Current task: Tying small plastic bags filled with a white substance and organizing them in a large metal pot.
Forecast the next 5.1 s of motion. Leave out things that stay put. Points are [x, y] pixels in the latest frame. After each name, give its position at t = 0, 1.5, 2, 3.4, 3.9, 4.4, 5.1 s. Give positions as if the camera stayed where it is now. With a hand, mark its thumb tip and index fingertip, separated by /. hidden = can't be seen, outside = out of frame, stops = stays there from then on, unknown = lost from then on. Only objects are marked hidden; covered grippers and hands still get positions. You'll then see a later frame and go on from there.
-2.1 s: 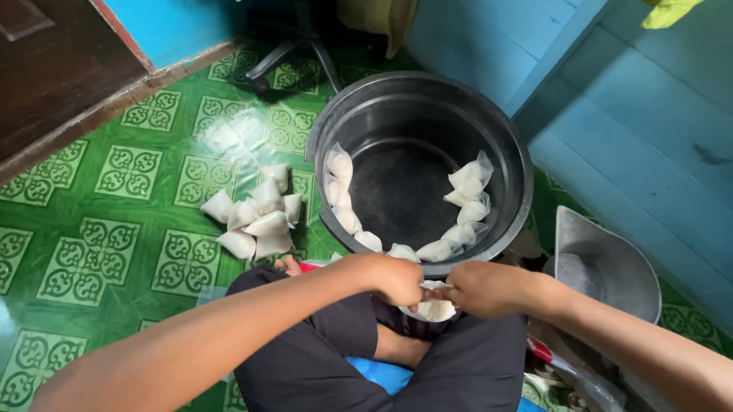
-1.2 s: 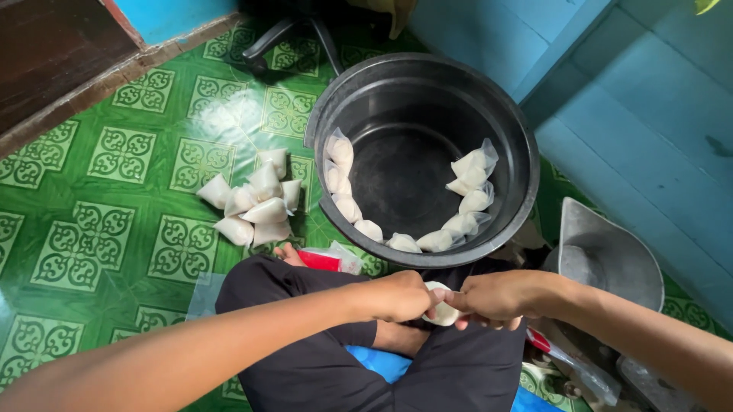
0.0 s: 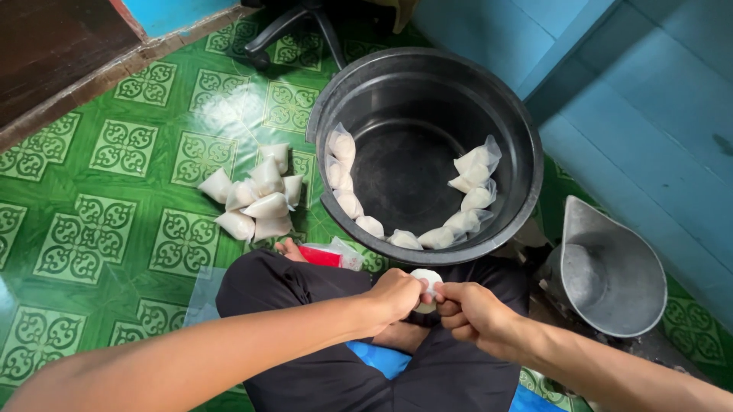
small plastic bag of white substance: [425, 290] outside [439, 332] [513, 241] [426, 271] [419, 260] [421, 263]
left hand: [424, 285]/[425, 301] [473, 359]/[459, 397] [411, 293]/[403, 310] [467, 270]/[467, 275] [412, 286]/[400, 301] [411, 256]/[400, 273] [413, 249]/[421, 262]
right hand: [437, 283]/[441, 300] [543, 393]/[507, 366] [470, 293]/[473, 297] [448, 297]/[454, 301] [460, 281]/[453, 284] [434, 252]/[442, 268] [434, 252]/[426, 262]

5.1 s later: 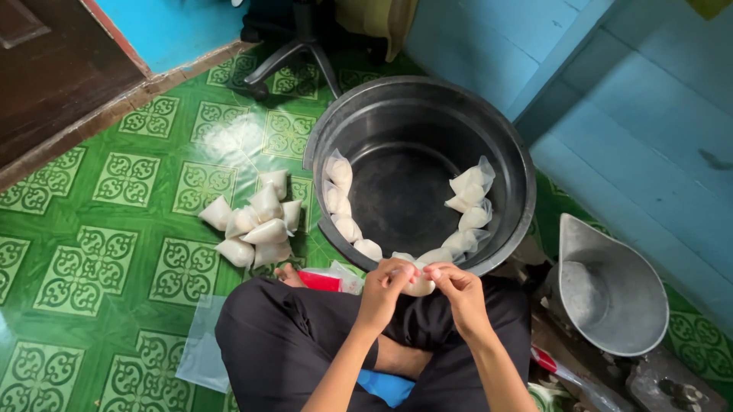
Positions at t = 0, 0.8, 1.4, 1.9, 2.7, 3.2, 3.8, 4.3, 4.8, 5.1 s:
left hand: [410, 269]/[419, 282] [421, 270]/[410, 268] [421, 269]/[420, 270] [419, 267]/[416, 258] [415, 269]/[420, 267] [424, 264]/[425, 268] [399, 264]/[398, 273] [422, 283]/[419, 271] [413, 272]/[409, 280] [407, 270]/[401, 282]
right hand: [432, 271]/[424, 281] [428, 270]/[447, 255] [426, 267]/[419, 262] [428, 265]/[422, 266] [428, 275]/[431, 277] [428, 274]/[433, 274] [445, 277]/[441, 284] [438, 284]/[429, 279] [445, 282]/[437, 289] [446, 282]/[437, 289]

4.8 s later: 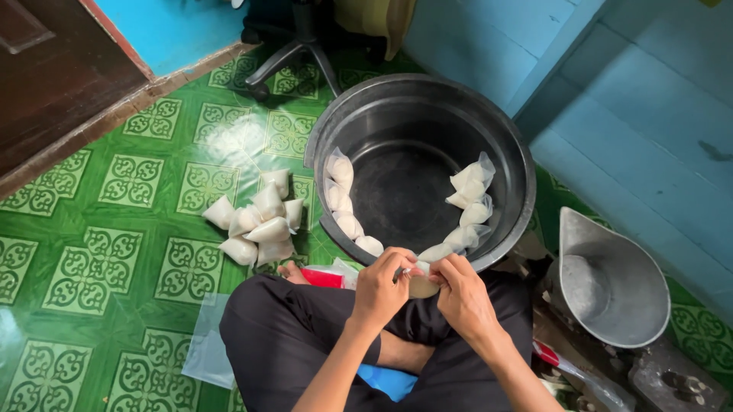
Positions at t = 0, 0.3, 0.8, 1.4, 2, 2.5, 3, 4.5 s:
left hand: [413, 264]/[409, 272] [406, 263]/[401, 274] [409, 259]/[411, 264] [417, 258]/[415, 263] [425, 251]/[414, 252] [426, 257]/[418, 255] [416, 259]/[416, 233] [425, 254]/[422, 255]
right hand: [445, 274]/[436, 281] [445, 274]/[436, 281] [450, 263]/[442, 264] [445, 262]/[445, 267] [431, 241]/[427, 256] [427, 253]/[431, 244] [418, 254]/[419, 251] [425, 258]/[429, 259]

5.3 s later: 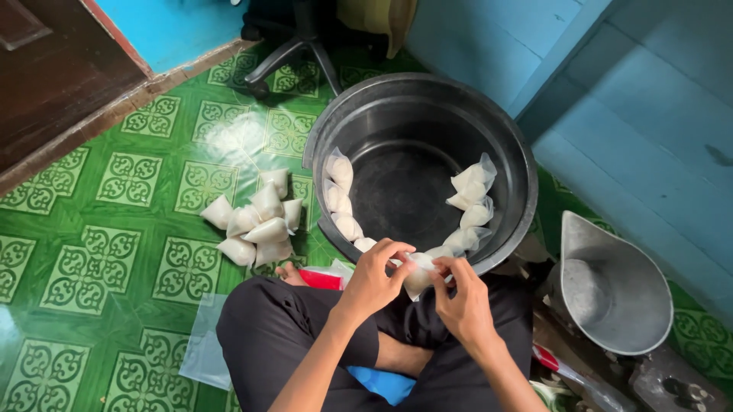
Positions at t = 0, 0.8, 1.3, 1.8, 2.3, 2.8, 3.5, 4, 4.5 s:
small plastic bag of white substance: [417, 277] [420, 272] [425, 252] [398, 222] [275, 213] [253, 201] [248, 205] stops
left hand: [413, 260]/[415, 253] [432, 293]/[411, 244] [433, 278]/[407, 235] [383, 316]/[381, 284] [364, 302]/[353, 293] [377, 295]/[375, 292] unknown
right hand: [434, 273]/[434, 269] [438, 266]/[435, 271] [441, 284]/[379, 290] [405, 246]/[411, 202] [271, 226]/[281, 199] [242, 203]/[261, 203] [241, 224]/[261, 200] [315, 221]/[312, 215] [372, 180]/[371, 180]

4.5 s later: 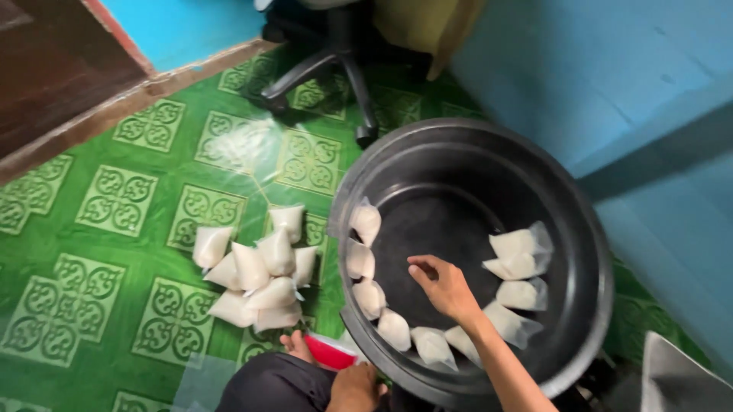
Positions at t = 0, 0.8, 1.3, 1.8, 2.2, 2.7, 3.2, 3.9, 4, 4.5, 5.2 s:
small plastic bag of white substance: [365, 221] [368, 225] [449, 302] outside outside outside outside outside outside outside outside
left hand: [384, 387]/[372, 371] [376, 367]/[366, 371] [381, 369]/[375, 367] outside outside outside outside outside outside outside outside
right hand: [411, 268]/[407, 261] [383, 222]/[377, 223] [476, 292]/[472, 294] outside outside outside outside outside outside outside outside

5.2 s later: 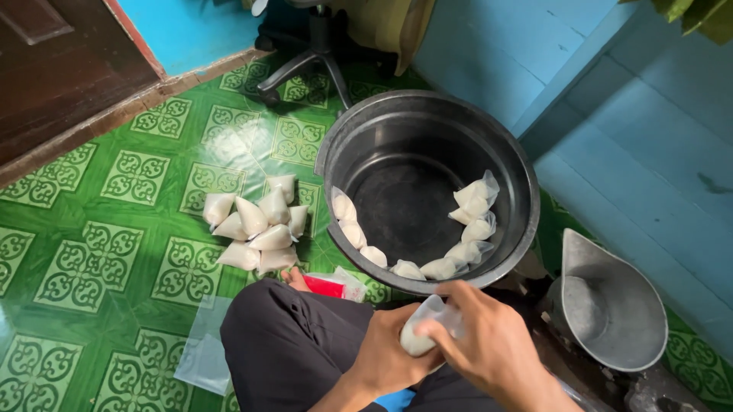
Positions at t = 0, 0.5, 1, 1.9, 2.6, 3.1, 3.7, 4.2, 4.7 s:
small plastic bag of white substance: [424, 332] [415, 368] [427, 384] [453, 302] [420, 319] [416, 333] [442, 356] [435, 312] [446, 288]
left hand: [449, 345]/[440, 332] [445, 384]/[436, 377] [452, 396]/[421, 395] [465, 339]/[440, 280] [449, 343]/[428, 316] [445, 352]/[428, 347] [458, 375]/[449, 360] [463, 332]/[444, 313] [447, 290]/[444, 271]
right hand: [422, 327]/[444, 294] [423, 361]/[463, 362] [452, 372]/[499, 370] [430, 339]/[417, 315] [461, 253]/[433, 254] [411, 304]/[448, 317] [446, 336]/[493, 333] [461, 323]/[450, 280] [460, 286]/[460, 287]

